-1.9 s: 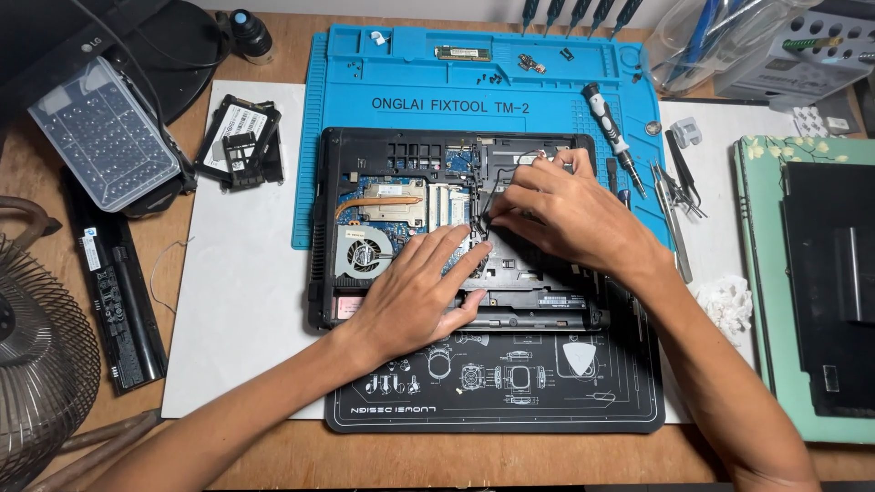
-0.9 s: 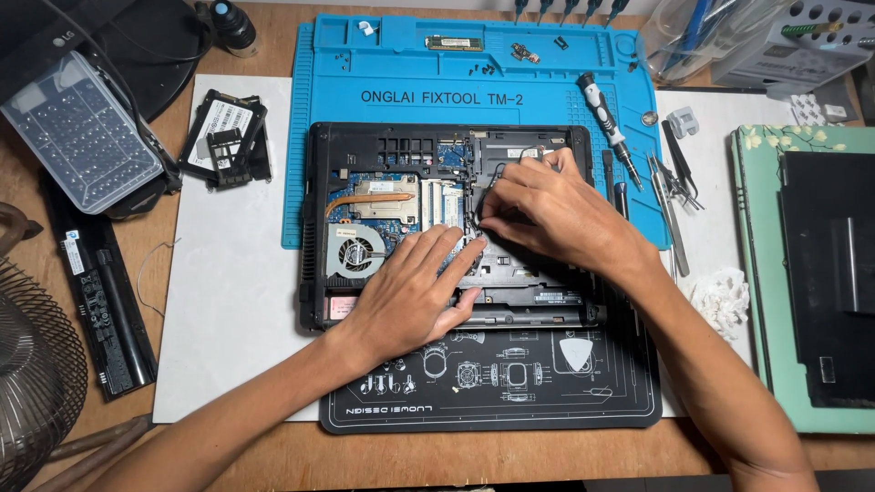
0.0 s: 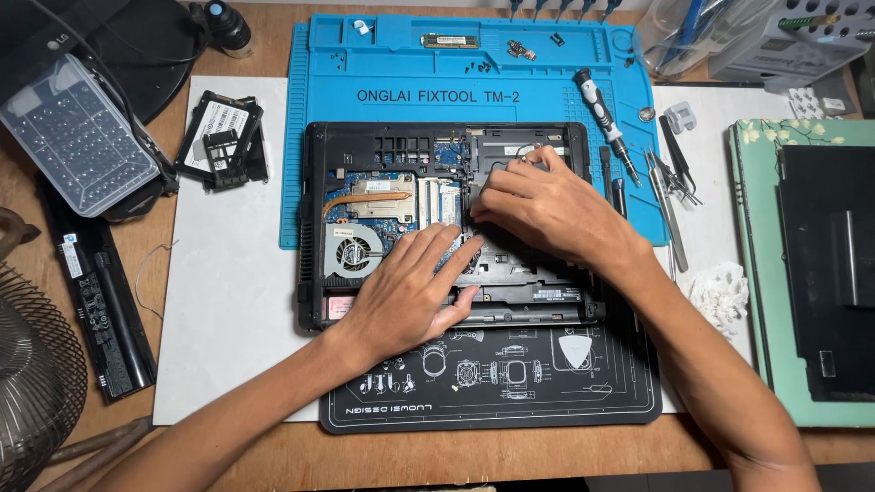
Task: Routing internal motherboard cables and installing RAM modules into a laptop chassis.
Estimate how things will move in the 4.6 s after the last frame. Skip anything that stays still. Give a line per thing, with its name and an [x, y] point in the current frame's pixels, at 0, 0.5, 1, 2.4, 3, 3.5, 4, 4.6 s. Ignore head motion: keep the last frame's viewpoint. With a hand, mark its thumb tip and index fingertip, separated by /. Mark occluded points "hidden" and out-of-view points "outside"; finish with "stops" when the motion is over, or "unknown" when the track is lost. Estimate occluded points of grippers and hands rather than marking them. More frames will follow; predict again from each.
right hand: [479, 212]/[485, 212] [478, 201]/[482, 212] [484, 203]/[479, 195] [499, 205]/[487, 202] [489, 212]/[490, 206] [496, 216]/[493, 214] [487, 213]/[487, 210] [474, 202]/[475, 194]

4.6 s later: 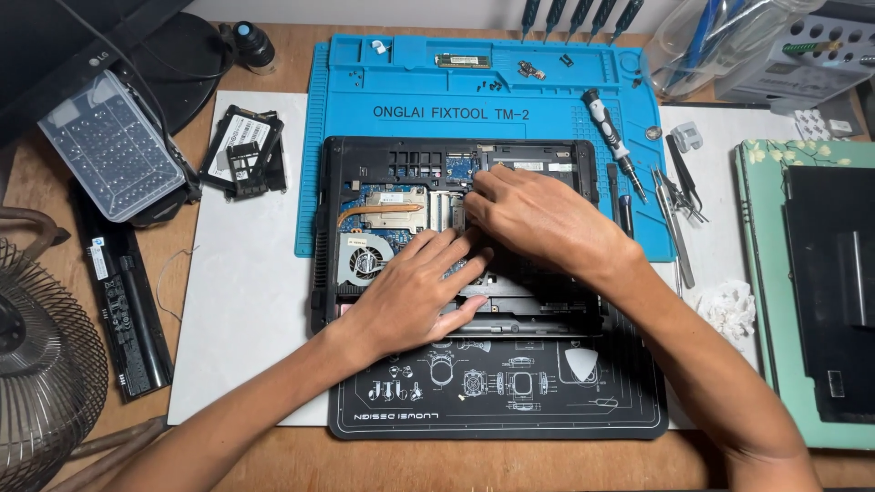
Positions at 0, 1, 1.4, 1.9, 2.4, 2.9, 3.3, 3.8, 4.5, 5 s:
right hand: [482, 214]/[483, 206] [494, 208]/[484, 196] [502, 217]/[501, 215] [502, 216]/[494, 210] [500, 217]/[497, 213] [503, 224]/[497, 218] [494, 225]/[491, 215] [486, 224]/[486, 215] [497, 225]/[496, 218] [494, 225]/[494, 216]

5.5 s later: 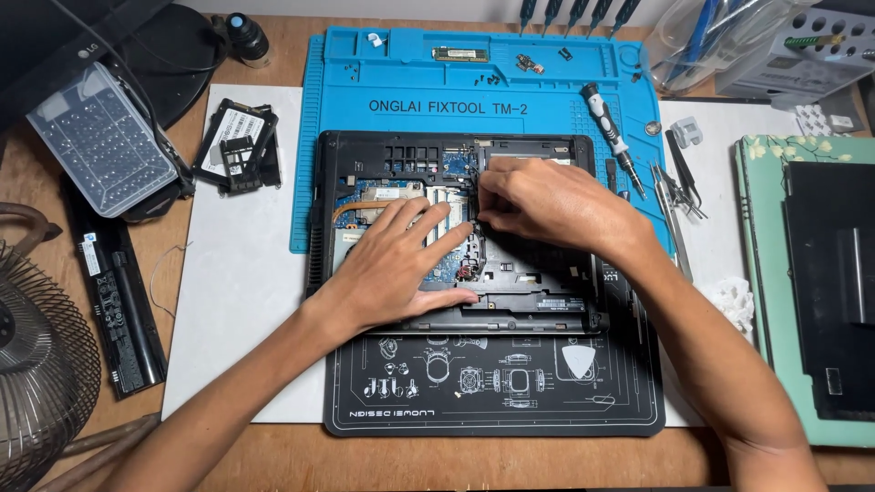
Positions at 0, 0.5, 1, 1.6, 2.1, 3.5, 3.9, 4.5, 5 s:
thin black laptop cables: [479, 217] [472, 216] [474, 213] [472, 219] [474, 201] [478, 211] [474, 212] [463, 199] [465, 202]
right hand: [495, 222]/[492, 215] [491, 223]/[492, 212] [490, 210]/[485, 203] [466, 202]/[466, 199] [485, 201]/[472, 171] [501, 216]/[495, 214] [488, 221]/[486, 216] [486, 225]/[482, 217] [488, 223]/[479, 219]

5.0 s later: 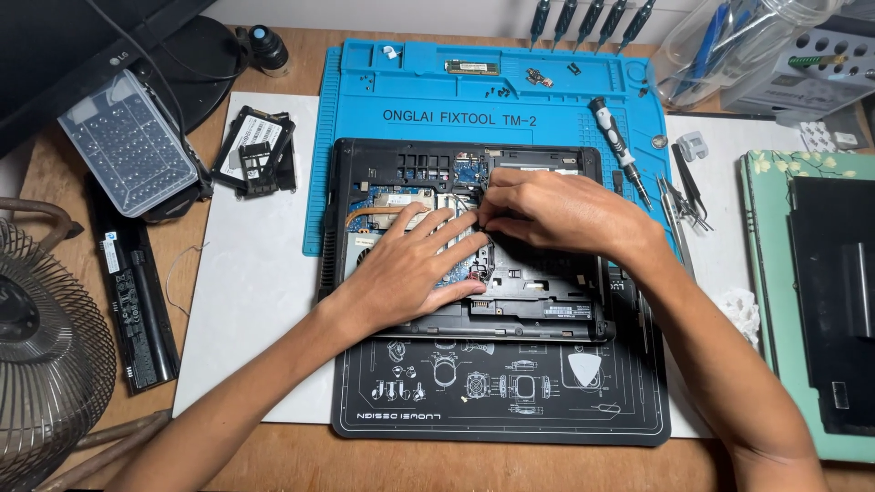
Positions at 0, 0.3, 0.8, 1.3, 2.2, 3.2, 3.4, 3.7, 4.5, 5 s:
left hand: [482, 288]/[490, 237] [483, 284]/[490, 236] [480, 279]/[491, 236] [475, 271]/[481, 234] [472, 264]/[485, 238] [462, 252]/[470, 246] stops
right hand: [500, 231]/[490, 226] [496, 228]/[487, 223] [504, 226]/[500, 223] [503, 226]/[497, 224] [511, 227]/[498, 224] [486, 217]/[484, 200] [483, 215]/[483, 201] [481, 212]/[485, 204] [498, 183]/[496, 178] [499, 181]/[497, 179]

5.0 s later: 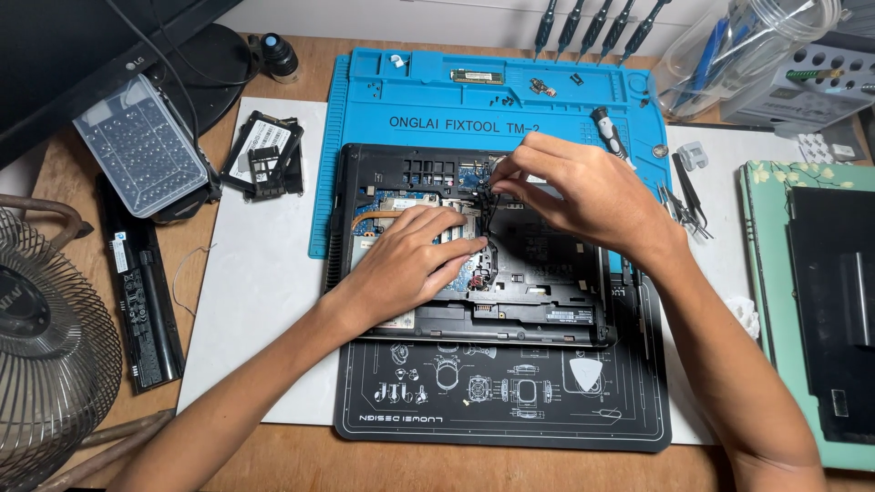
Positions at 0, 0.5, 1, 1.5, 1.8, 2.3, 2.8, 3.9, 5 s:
left hand: [463, 258]/[474, 251] [463, 258]/[474, 251] [463, 258]/[474, 251] [463, 258]/[475, 251] [463, 257]/[475, 252] [462, 258]/[474, 251] [461, 258]/[473, 249] [460, 254]/[470, 247] [462, 253]/[479, 233]
right hand: [503, 186]/[502, 184] [502, 187]/[500, 183] [501, 183]/[500, 181] [503, 184]/[501, 181] [505, 182]/[504, 178] [507, 183]/[503, 180] [530, 170]/[526, 170] [504, 185]/[505, 163] [500, 202]/[511, 195]

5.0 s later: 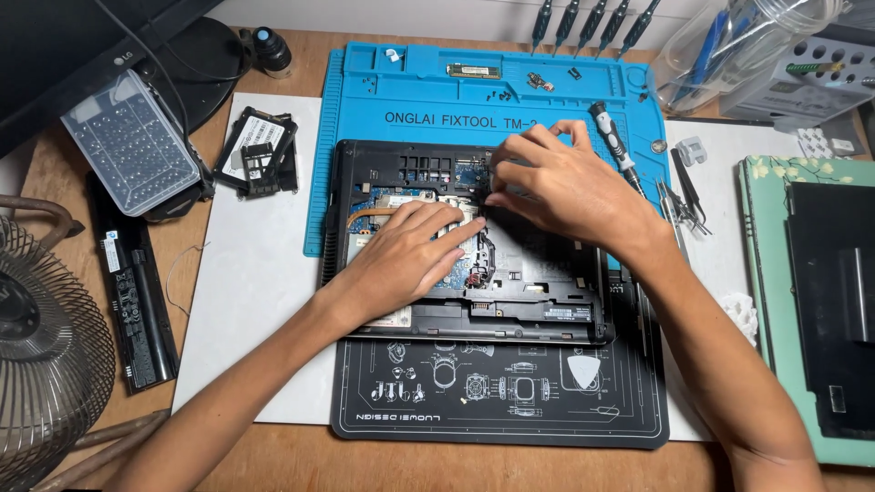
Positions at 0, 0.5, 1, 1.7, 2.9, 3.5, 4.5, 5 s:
right hand: [499, 198]/[510, 190] [501, 201]/[491, 196] [510, 196]/[505, 194] [498, 199]/[490, 187] [499, 200]/[481, 188] [501, 209]/[490, 203] [490, 198]/[490, 193] [487, 199]/[484, 188]

